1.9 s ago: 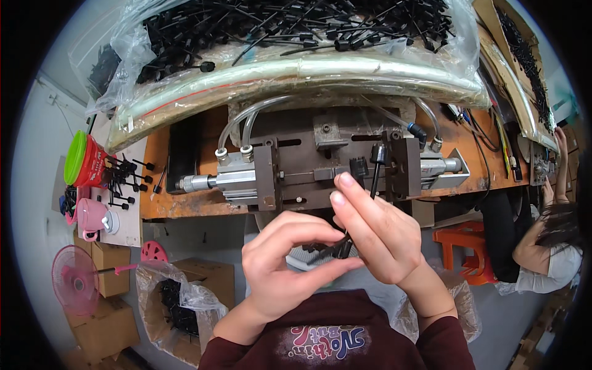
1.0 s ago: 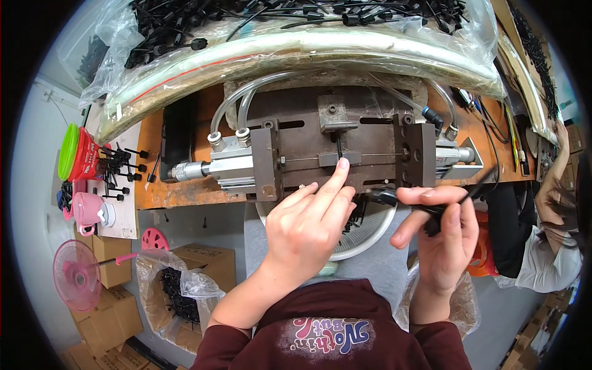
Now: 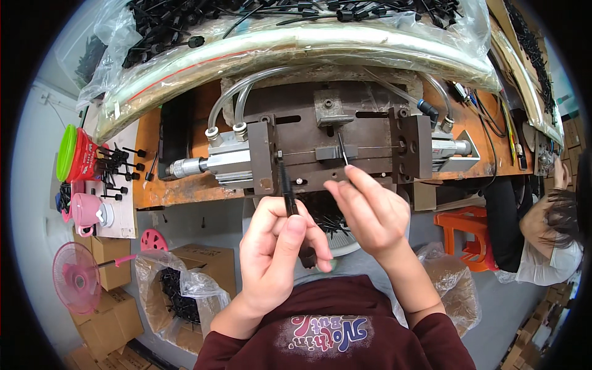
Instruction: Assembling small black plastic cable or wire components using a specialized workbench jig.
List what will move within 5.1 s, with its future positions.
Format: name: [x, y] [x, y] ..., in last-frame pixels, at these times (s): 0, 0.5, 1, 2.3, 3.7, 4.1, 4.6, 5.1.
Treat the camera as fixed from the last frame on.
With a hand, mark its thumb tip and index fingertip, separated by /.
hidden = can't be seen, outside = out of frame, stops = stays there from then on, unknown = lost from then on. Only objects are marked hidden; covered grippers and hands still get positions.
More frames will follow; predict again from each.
small bunch of black plastic stems: [294, 213] [287, 209] [283, 204] [312, 182] [346, 178] hidden hidden hidden
black plastic stem with cap: hidden hidden hidden hidden hidden [375, 219] [331, 199] [306, 237]
black plastic stem with cap: hidden hidden hidden hidden hidden [380, 137] [517, 175] [503, 214]
left hand: [293, 221]/[307, 219] [288, 219]/[306, 213] [289, 210]/[305, 205] [322, 233]/[315, 210] [363, 238]/[362, 189] [351, 256]/[356, 229] [320, 245]/[322, 223] [300, 248]/[302, 231]
right hand: [337, 190]/[347, 181] [340, 195]/[338, 173] [342, 214]/[342, 193] [387, 58]/[386, 46] outside [391, 160]/[390, 138] [520, 180]/[514, 171] [506, 212]/[500, 206]

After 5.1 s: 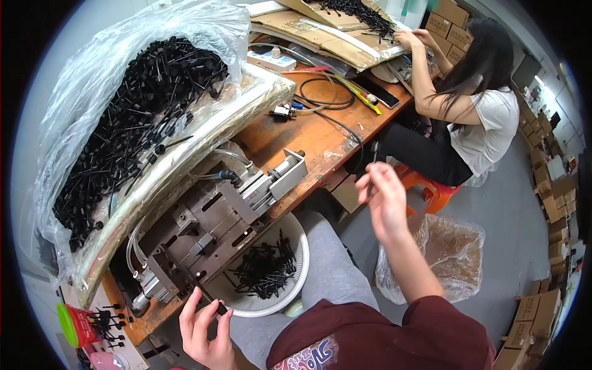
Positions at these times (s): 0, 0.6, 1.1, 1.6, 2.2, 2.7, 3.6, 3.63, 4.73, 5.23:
black plastic stem with cap: [218, 308] [201, 249] [198, 243] [216, 268] hidden hidden hidden hidden hidden hidden
black plastic stem with cap: [372, 171] [300, 243] [282, 255] [263, 278] [246, 293] [165, 351] [118, 320] [117, 318] hidden hidden
bunch of black plastic stems: hidden hidden hidden hidden hidden hidden hidden hidden [165, 117] [163, 93]
left hand: [224, 317]/[211, 306] [229, 280]/[218, 270] [229, 277]/[218, 263] [260, 302]/[260, 293] [250, 310]/[256, 305] [166, 348]/[162, 345] [121, 319]/[119, 322] [122, 318]/[119, 321] [218, 321]/[199, 313] [228, 318]/[211, 309]
right hand: [372, 168]/[364, 168] [300, 253]/[300, 246] [288, 263]/[280, 256] [260, 278]/[254, 268] [237, 282]/[237, 284] unknown

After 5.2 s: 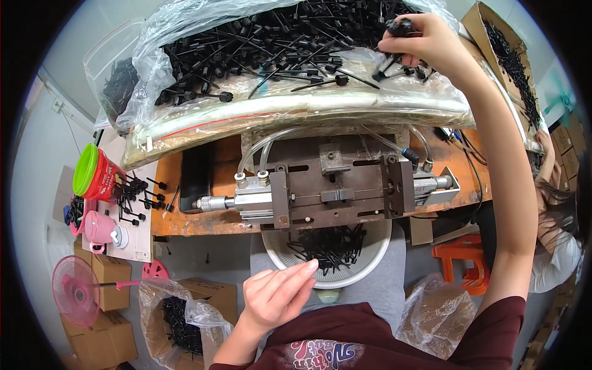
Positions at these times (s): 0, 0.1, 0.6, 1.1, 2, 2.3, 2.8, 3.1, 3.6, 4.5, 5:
bunch of black plastic stems: [398, 39] [415, 28] [451, 165] [425, 202] [427, 220] [405, 220] [400, 230] [408, 236] [401, 246] [415, 234] [400, 238]
black plastic stem with cap: hidden hidden hidden [337, 249] [337, 190] [338, 207] hidden hidden hidden hidden hidden
black plastic stem with cap: hidden hidden hidden hidden hidden hidden hidden hidden [361, 258] [338, 192] hidden
left hand: [309, 276]/[310, 262] [318, 279]/[322, 266] [343, 257]/[332, 209] [339, 270]/[335, 245] [342, 234]/[341, 222] [356, 250]/[359, 233] [344, 250]/[348, 235] [339, 240]/[342, 226] [360, 276]/[365, 243] [337, 238]/[341, 223] [343, 264]/[338, 238]
right hand: [383, 47]/[388, 44] [403, 37]/[401, 33] [420, 162]/[430, 135] [412, 215]/[420, 194] [424, 239]/[432, 214] [397, 234]/[409, 215] [395, 233]/[395, 220] [421, 231]/[418, 222] [425, 218]/[413, 223] [436, 222]/[421, 225] [420, 222]/[404, 228]

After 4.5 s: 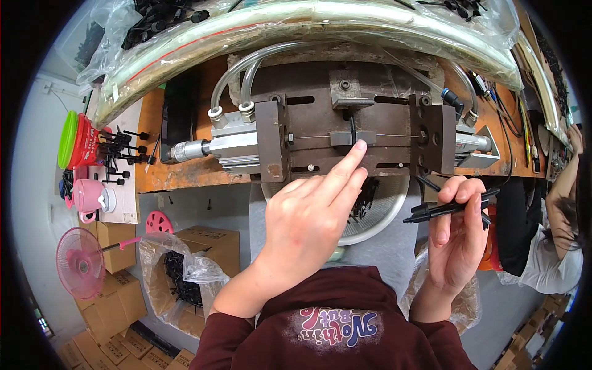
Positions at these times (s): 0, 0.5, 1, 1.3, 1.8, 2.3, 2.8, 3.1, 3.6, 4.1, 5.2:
bunch of black plastic stems: [450, 205] [434, 210] [414, 217] [452, 203] [464, 231] [438, 206] [440, 201] [402, 179] [355, 133] hidden hidden
black plastic stem with cap: hidden [358, 215] [333, 262] [358, 229] [365, 218] [361, 248] [368, 219] [363, 230] [294, 211] [309, 238] [125, 183]
black plastic stem with cap: hidden hidden [387, 243] [355, 143] [354, 132] hidden hidden hidden hidden hidden hidden
black plastic stem with cap: hidden hidden hidden hidden [454, 217] [356, 156] [355, 133] [354, 136] hidden hidden hidden
left hand: [349, 194]/[355, 176] [355, 235]/[351, 198] [369, 263]/[371, 231] [352, 203]/[354, 185] [359, 194]/[357, 175] [360, 218]/[364, 194] [358, 194]/[357, 175] [357, 204]/[356, 186] [290, 218]/[328, 221] [311, 247]/[342, 240] [123, 187]/[118, 183]
right hand: [478, 196]/[460, 195] [462, 194]/[440, 197] [433, 192]/[402, 190] [452, 210]/[451, 185] [429, 211]/[449, 217] [389, 215]/[425, 186] [407, 229]/[436, 210] [393, 218]/[399, 202] [366, 194]/[362, 178] [309, 216]/[308, 202] outside

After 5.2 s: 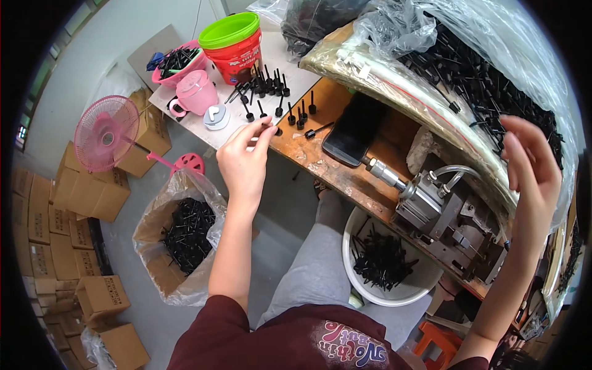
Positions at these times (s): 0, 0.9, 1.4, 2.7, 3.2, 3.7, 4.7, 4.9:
handful of black plastic stems: hidden hidden hidden [521, 147] [547, 136] [553, 151] [560, 163] [567, 171]
left hand: [271, 128]/[266, 119] [317, 183]/[319, 149] [395, 273]/[419, 259] [399, 315]/[423, 267] [394, 328]/[421, 274] [424, 305]/[454, 275] [451, 295]/[474, 261] [451, 287]/[477, 255]
right hand: [508, 136]/[503, 121] [530, 163]/[534, 148] [498, 133]/[500, 104] [520, 164]/[530, 154] [537, 147]/[539, 141] [541, 146]/[544, 148] [552, 159]/[552, 155] [561, 161]/[560, 159]

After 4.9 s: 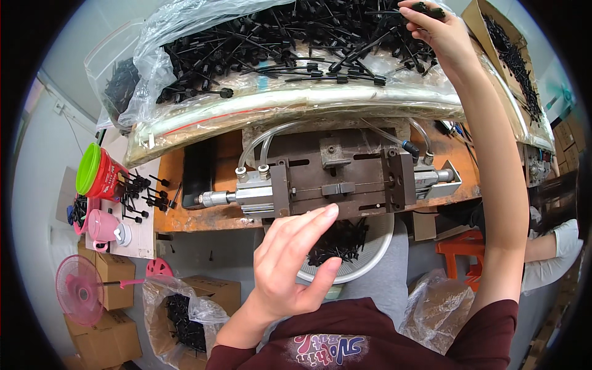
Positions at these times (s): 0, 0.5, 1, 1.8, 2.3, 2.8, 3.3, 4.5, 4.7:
handful of black plastic stems: [421, 12] [436, 106] [418, 243] [419, 234] [417, 236] [410, 239] [400, 236] [407, 242] [407, 242]
black plastic stem with cap: hidden hidden [331, 205] [338, 184] [339, 184] [338, 184] [338, 183] hidden hidden
left hand: [334, 255]/[328, 209] [345, 230]/[328, 201] [339, 245]/[341, 224] [344, 231]/[343, 215] stops
right hand: [404, 10]/[402, 10] [353, 211]/[350, 187] [386, 227]/[408, 206] [402, 231]/[433, 211] [386, 243]/[400, 236] [384, 241]/[395, 235] [381, 249]/[384, 233] [383, 243]/[399, 238] [383, 243]/[399, 238]

